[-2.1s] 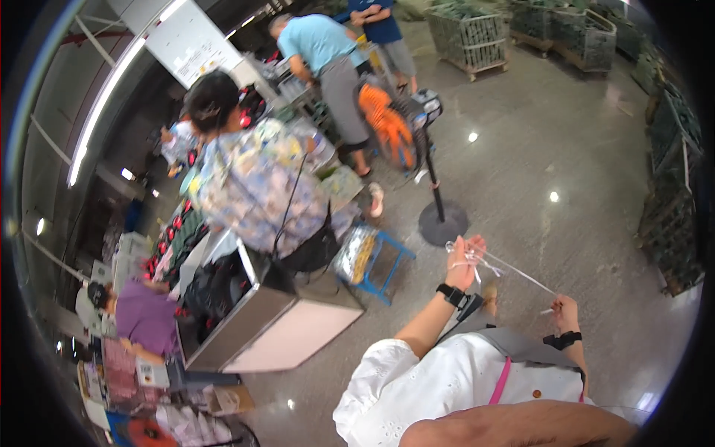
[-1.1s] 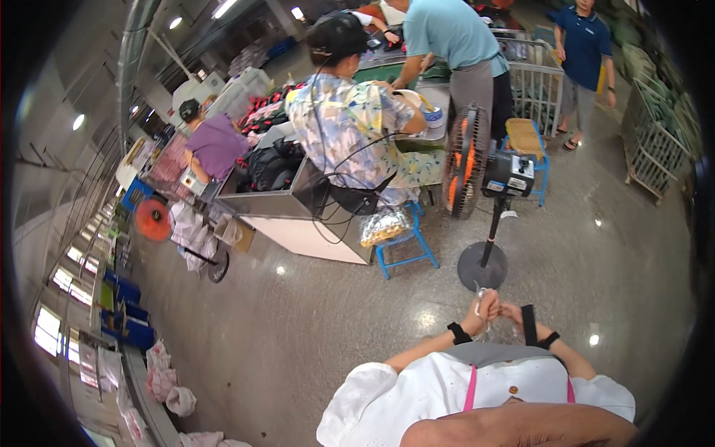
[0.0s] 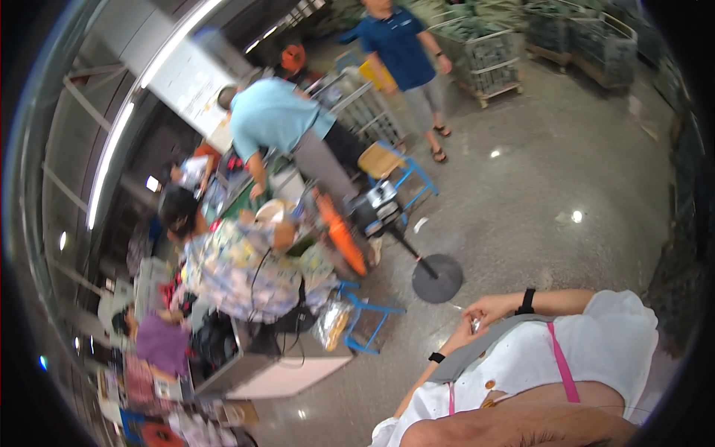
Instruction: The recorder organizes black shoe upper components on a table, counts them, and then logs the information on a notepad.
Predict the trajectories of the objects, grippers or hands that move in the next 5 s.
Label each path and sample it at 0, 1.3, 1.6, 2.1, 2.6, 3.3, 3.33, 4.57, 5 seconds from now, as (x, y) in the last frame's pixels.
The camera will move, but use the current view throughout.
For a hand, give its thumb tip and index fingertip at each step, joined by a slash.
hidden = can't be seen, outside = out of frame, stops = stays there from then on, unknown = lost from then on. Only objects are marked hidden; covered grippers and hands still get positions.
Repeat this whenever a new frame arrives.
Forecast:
white string: (474, 323) (520, 174) (494, 157) (464, 123) (433, 90) (421, 63) (419, 64) (374, 51) (366, 52)
left hand: (485, 325)/(480, 316) (516, 180)/(514, 188) (484, 160)/(484, 170) (454, 123)/(455, 130) (434, 91)/(438, 93) (416, 63)/(417, 64) (413, 63)/(414, 64) (372, 50)/(372, 51) (362, 53)/(363, 53)
right hand: (479, 330)/(465, 318) (523, 172)/(528, 182) (506, 154)/(510, 161) (469, 135)/(472, 139) (434, 83)/(437, 87) (422, 62)/(424, 64) (421, 64)/(423, 66) (377, 50)/(378, 53) (367, 51)/(367, 53)

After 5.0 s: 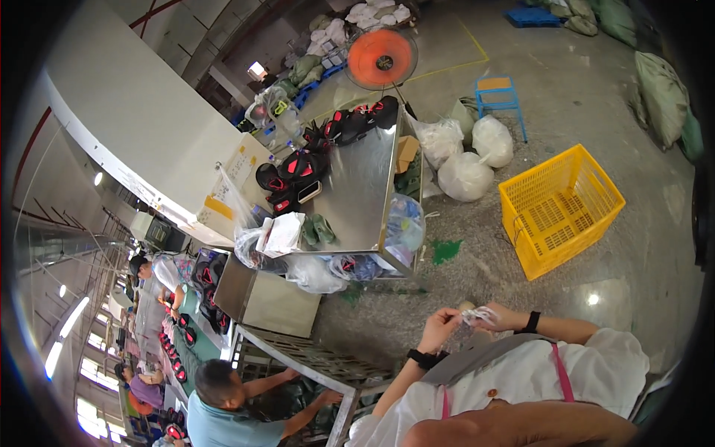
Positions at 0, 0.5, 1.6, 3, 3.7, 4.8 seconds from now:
white string: (475, 316) (455, 217) (440, 112) hidden hidden hidden
left hand: (459, 317)/(461, 315) (445, 224)/(445, 221) (388, 171)/(372, 171) (394, 178)/(377, 176) (415, 254)/(407, 250) (279, 255)/(269, 250)
right hand: (473, 326)/(472, 323) (458, 222)/(461, 227) (443, 118)/(443, 119) (437, 135)/(437, 136) (383, 188)/(377, 182) (397, 199)/(378, 181)

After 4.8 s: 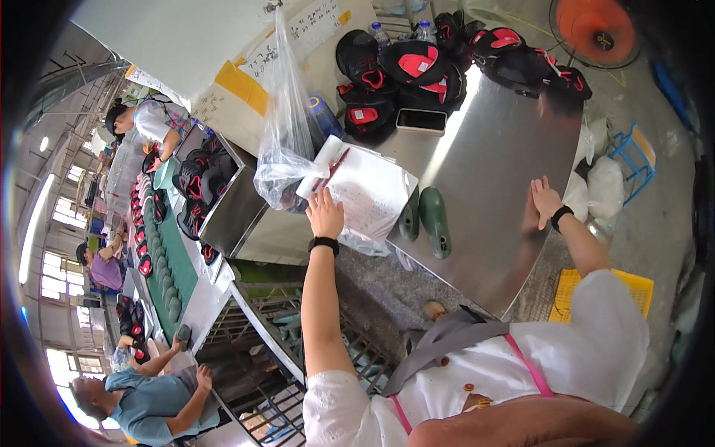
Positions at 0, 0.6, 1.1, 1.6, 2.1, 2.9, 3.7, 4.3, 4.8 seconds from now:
red pen: (337, 164) (337, 164) (345, 178) (356, 130) (347, 131) (357, 135) (356, 147) (358, 151) (358, 152)
clear plastic bag with scraps: (284, 170) (287, 170) (273, 165) (270, 158) (272, 158) (275, 167) stops
left hand: (340, 205)/(326, 188) (337, 189)/(331, 178) (283, 161)/(290, 162) (271, 153)/(274, 149) (252, 144)/(270, 145) (378, 201)/(361, 179) stops
right hand: (543, 227)/(536, 181) (420, 161)/(406, 151) (364, 171)/(361, 170) (359, 141)/(360, 144) (345, 142)/(349, 153) (356, 156)/(358, 159) (353, 170)/(356, 167) stops

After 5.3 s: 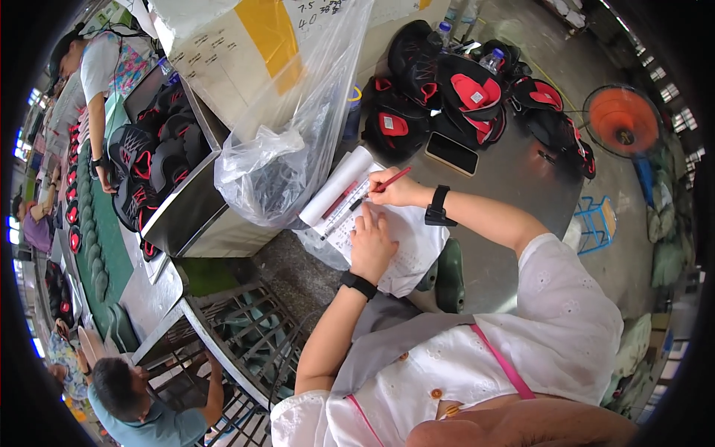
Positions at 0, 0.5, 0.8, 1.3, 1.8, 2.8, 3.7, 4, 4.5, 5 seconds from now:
red pen: (390, 181) (390, 179) (396, 168) (358, 199) (374, 216) (345, 201) stops
left hand: (393, 244)/(380, 215) (387, 240)/(370, 215) (383, 238)/(370, 216) (328, 242)/(320, 234) (358, 239)/(357, 227) (331, 217)/(323, 215) (337, 216)/(331, 209) (336, 212)/(336, 207) (339, 212)/(342, 207) (342, 217)/(343, 211)
right hand: (373, 198)/(377, 193) (371, 196)/(376, 193) (374, 181)/(375, 180) (362, 200)/(363, 190) (454, 222)/(452, 218) (478, 265)/(499, 240) stops

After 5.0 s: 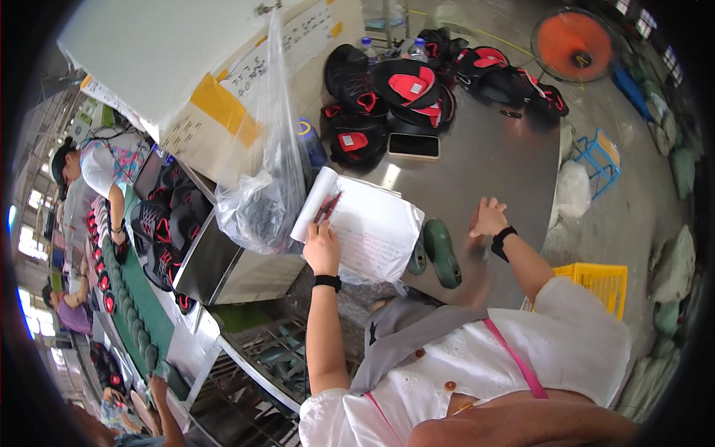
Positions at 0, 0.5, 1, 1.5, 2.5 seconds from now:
smartphone: (413, 145) (413, 145) (404, 147) (414, 157) (476, 216)
left hand: (328, 231)/(328, 226) (365, 282)/(363, 273) (404, 380)/(402, 380) (417, 382)/(416, 382) (493, 402)/(479, 407)
right hand: (475, 235)/(486, 201) (470, 222)/(479, 209) (416, 158)/(410, 135) (422, 165)/(417, 138) (478, 221)/(476, 188)

